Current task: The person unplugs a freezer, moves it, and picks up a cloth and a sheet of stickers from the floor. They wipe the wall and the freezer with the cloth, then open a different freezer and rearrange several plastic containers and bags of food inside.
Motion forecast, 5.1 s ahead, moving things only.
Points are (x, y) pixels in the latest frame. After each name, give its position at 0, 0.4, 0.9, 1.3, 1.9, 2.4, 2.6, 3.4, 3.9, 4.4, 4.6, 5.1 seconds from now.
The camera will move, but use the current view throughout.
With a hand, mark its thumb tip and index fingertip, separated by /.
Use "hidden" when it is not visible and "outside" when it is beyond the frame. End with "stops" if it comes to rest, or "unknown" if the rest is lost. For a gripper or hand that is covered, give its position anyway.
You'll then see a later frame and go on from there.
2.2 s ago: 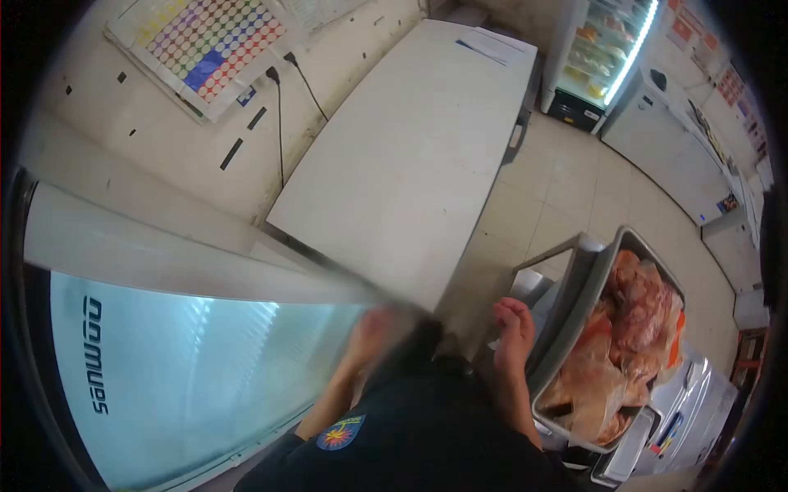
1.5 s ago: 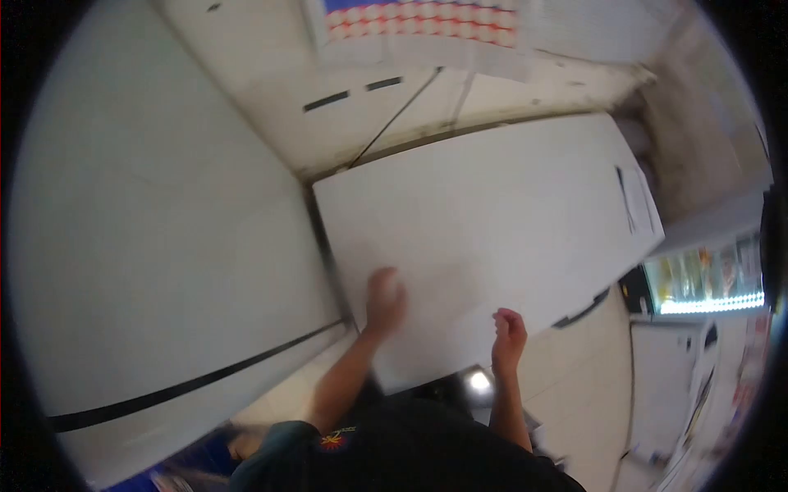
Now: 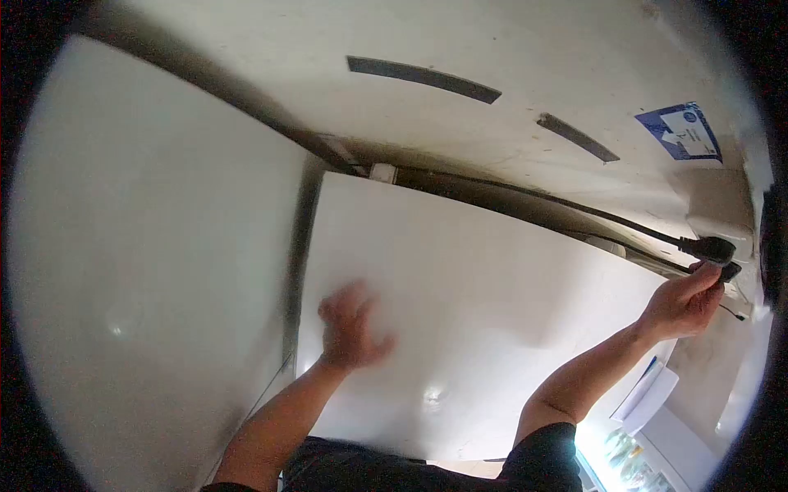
black power plug with cord: (729, 271) (723, 274) (651, 396) (499, 482) (459, 407) (453, 380) (453, 380) (453, 380) (453, 380) (453, 380) (453, 380) (465, 385)
left hand: (392, 328)/(375, 294) (387, 328)/(372, 294) (389, 331)/(371, 296) (382, 367)/(349, 336) (295, 453)/(274, 438) (270, 410)/(262, 401) (270, 404)/(267, 395) (272, 374)/(276, 365) (280, 376)/(275, 366) (427, 429)/(426, 424) (453, 434)/(454, 432) (475, 400)/(473, 399)
right hand: (715, 263)/(709, 255) (716, 258)/(707, 255) (641, 369)/(645, 351) (495, 461)/(505, 450) (444, 412)/(464, 405) (402, 441)/(422, 439) (410, 442)/(431, 442) (426, 484)/(441, 490) (452, 477)/(452, 479) (457, 472)/(458, 472) (462, 475)/(466, 476) (509, 479)/(506, 477)

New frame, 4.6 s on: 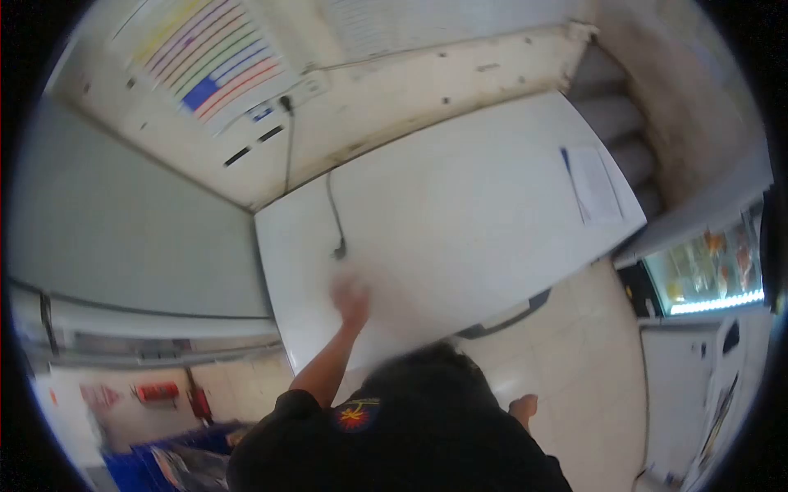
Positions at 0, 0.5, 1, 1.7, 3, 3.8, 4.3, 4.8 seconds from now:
white chest freezer: (449, 221) (449, 221) (449, 221) (449, 221) (449, 221) (449, 221) (449, 221) (461, 246)
black power plug with cord: (340, 252) (339, 244) (361, 260) stops
left hand: (363, 285)/(351, 274) (349, 247)/(338, 241) (434, 288)/(421, 278) (555, 309)/(543, 294) (520, 315)/(512, 317) (540, 305)/(532, 305) (536, 312)/(516, 302) (539, 310)/(525, 298)
right hand: (514, 397)/(523, 398) (564, 366)/(560, 367) (598, 332)/(598, 334) (640, 206)/(640, 208) (629, 196)/(634, 192) (625, 173)/(625, 169) (560, 93)/(551, 95) (551, 90)/(544, 93)

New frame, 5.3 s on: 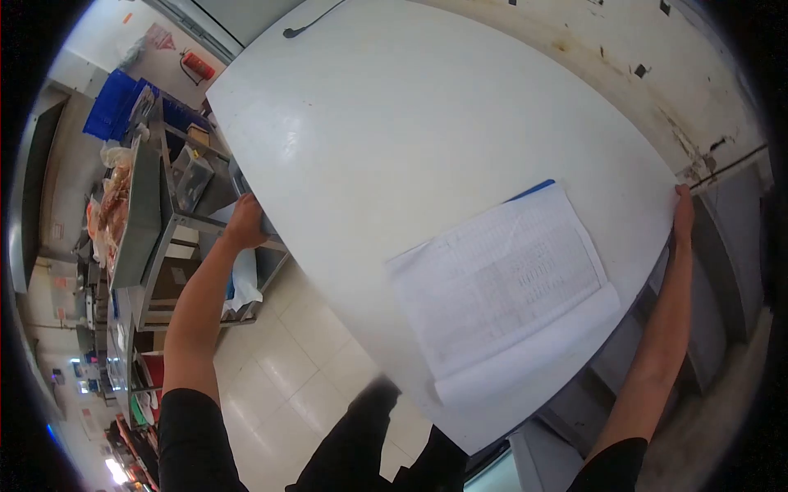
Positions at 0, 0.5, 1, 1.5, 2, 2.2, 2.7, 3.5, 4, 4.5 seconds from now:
white chest freezer: (412, 166) (410, 204) (428, 212) (421, 224) (409, 232) (400, 229) (410, 235) (421, 236) (422, 236) (407, 247)
left hand: (268, 228)/(277, 200) (249, 252)/(254, 233) (235, 258)/(229, 229) (236, 289)/(235, 273) (280, 265)/(265, 243) (294, 272)/(277, 261) (304, 281)/(283, 263) (308, 280)/(287, 262) (304, 278)/(284, 262) (285, 293)/(267, 274)
right hand: (679, 183)/(671, 186) (670, 251)/(669, 247) (678, 309)/(672, 303) (658, 350)/(655, 344) (657, 351)/(656, 348) (650, 344)/(652, 342) (641, 346)/(646, 339) (646, 345)/(649, 337) (640, 346)/(643, 340) (613, 384)/(620, 375)

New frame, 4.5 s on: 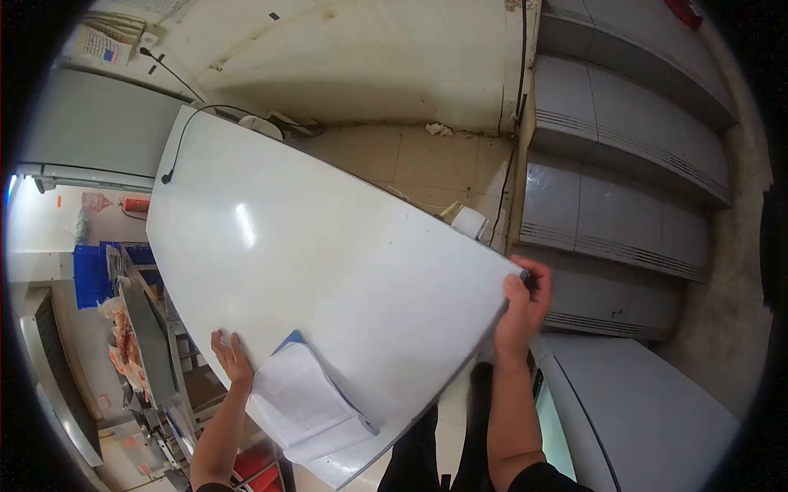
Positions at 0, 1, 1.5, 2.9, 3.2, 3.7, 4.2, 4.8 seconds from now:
white chest freezer: (295, 258) (218, 275) stops
left hand: (232, 334)/(220, 327) (221, 352)/(203, 347) (220, 356)/(206, 349) (222, 339)/(205, 335) (221, 337)/(206, 334) (224, 334)/(207, 330) (236, 343)/(218, 329) (334, 463)/(345, 461)
right hand: (510, 276)/(520, 261) (492, 320)/(514, 297) (398, 415)/(432, 410) (416, 389)/(445, 385) (418, 382)/(446, 378) (414, 384)/(444, 377) (419, 400)/(437, 386) outside

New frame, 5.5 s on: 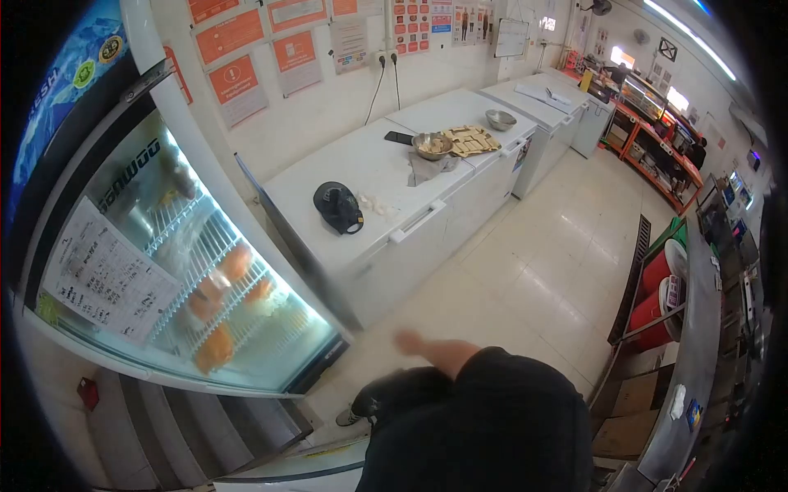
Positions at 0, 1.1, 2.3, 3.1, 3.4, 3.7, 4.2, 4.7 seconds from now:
left hand: (322, 471)/(305, 469) outside outside outside outside outside outside outside
right hand: (396, 337)/(397, 338) (333, 373)/(331, 370) unknown

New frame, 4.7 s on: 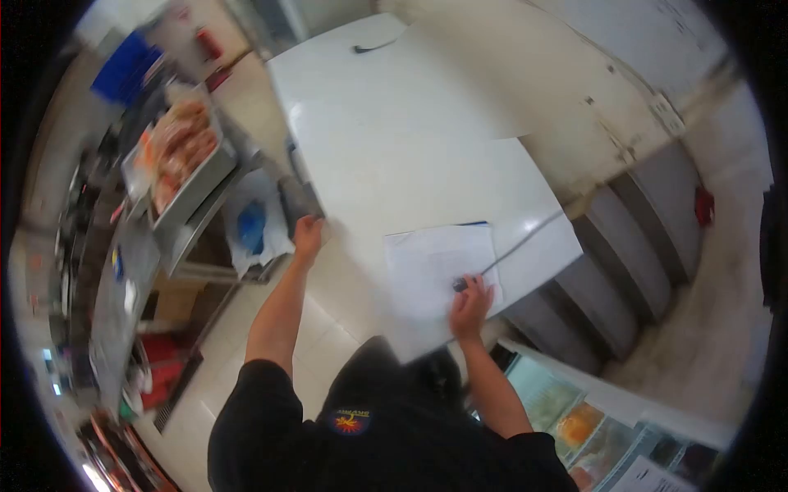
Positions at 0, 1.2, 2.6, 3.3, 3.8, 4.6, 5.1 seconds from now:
white chest freezer: (406, 160) (417, 171) (408, 200) (428, 219) (420, 211) (412, 211) (385, 236)
black power plug with cord: (462, 284) (465, 274) (410, 293) (444, 206) (444, 206) hidden hidden
left hand: (319, 218)/(310, 213) (461, 278)/(457, 273) (406, 296)/(410, 285) (342, 271)/(332, 258) (321, 327)/(329, 318) (329, 332)/(339, 327) (321, 362)/(332, 357)
right hand: (459, 288)/(464, 280) (565, 216)/(560, 217) (543, 260)/(539, 258) (540, 253)/(544, 242) (515, 218)/(520, 202) (539, 261)/(538, 265) (534, 299)/(532, 300)

